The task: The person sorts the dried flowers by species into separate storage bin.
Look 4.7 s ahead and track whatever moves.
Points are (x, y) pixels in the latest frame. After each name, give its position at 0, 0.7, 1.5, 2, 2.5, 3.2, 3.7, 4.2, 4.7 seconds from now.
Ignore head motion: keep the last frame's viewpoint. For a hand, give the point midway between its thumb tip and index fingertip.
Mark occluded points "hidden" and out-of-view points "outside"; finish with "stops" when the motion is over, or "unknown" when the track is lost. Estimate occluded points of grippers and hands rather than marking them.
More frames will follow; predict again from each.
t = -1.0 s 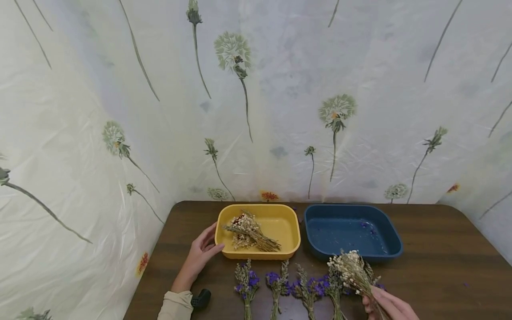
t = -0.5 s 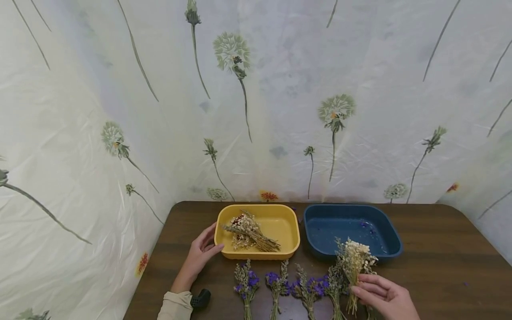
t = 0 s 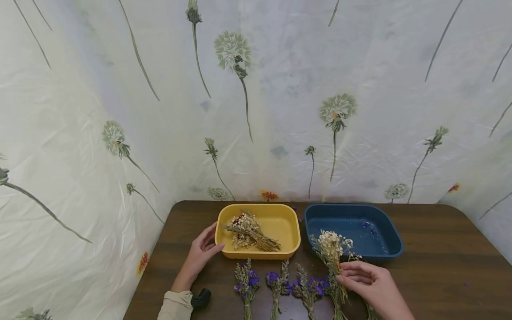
white dried flower bunch: (334, 258) (314, 246) (288, 227) (271, 221) (261, 219) stops
left hand: (232, 229) (232, 229) (232, 229) (232, 229) (232, 229) (232, 229) (232, 229) (229, 228) (221, 245)
right hand: (345, 265) (326, 251) (304, 232) (291, 225) (279, 222) (280, 232) (280, 231) (289, 214) (355, 205)

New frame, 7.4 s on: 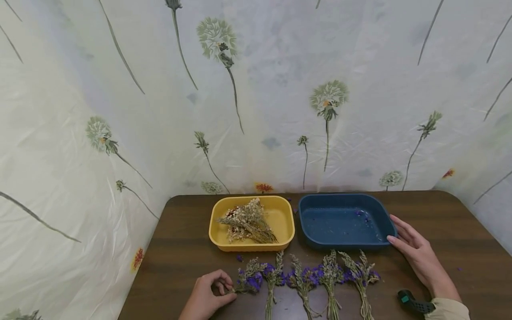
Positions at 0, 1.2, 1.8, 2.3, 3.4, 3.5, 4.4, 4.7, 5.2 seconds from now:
purple dried flower bunch: (245, 282) (242, 279) (239, 278) (237, 275) (256, 259) (262, 252) (298, 225) (306, 220) (320, 213)
left hand: (246, 284) (246, 283) (245, 284) (242, 282) (262, 267) (266, 262) (302, 232) (311, 226) (324, 217)

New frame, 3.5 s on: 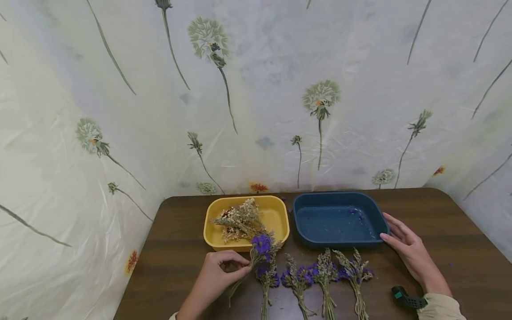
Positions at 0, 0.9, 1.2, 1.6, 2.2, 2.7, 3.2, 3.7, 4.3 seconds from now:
purple dried flower bunch: (257, 252) (292, 224) (300, 219) (314, 211) (326, 208) (330, 209) (327, 216) stops
left hand: (261, 262) (297, 231) (306, 225) (318, 216) (330, 211) (333, 210) (331, 217) (330, 219) (328, 207)

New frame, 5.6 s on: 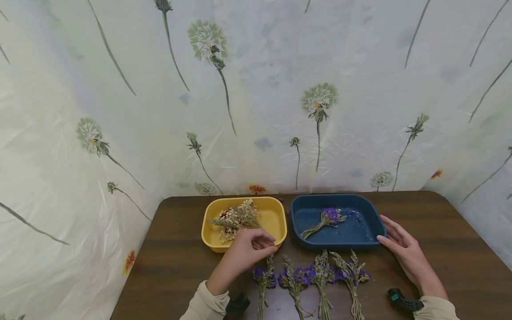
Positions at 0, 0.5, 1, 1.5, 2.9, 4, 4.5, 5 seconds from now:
purple dried flower bunch: (264, 280) (264, 280) (264, 280) (263, 277) (262, 273) (266, 271) (269, 267) (274, 259)
left hand: (286, 242) (273, 271) (270, 287) (266, 283) (266, 279) (270, 278) (272, 274) (277, 265)

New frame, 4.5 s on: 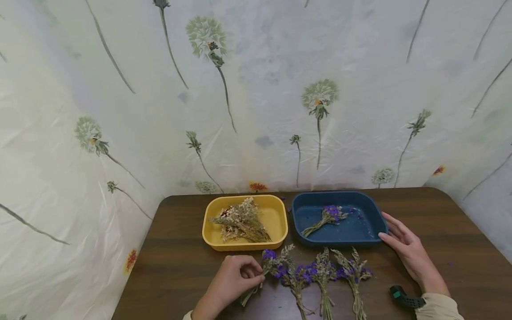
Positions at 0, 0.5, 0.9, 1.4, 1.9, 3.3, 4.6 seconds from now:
purple dried flower bunch: (270, 266) (275, 257) (285, 254) (297, 240) (307, 226) (328, 214) (331, 217)
left hand: (274, 272) (278, 263) (288, 261) (299, 245) (309, 229) (327, 210) (328, 210)

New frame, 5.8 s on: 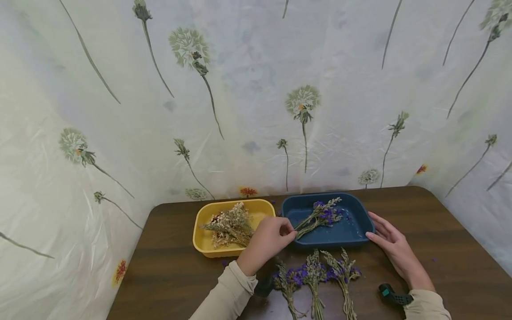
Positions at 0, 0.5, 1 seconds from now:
left hand: (304, 232) (298, 259) (298, 288)

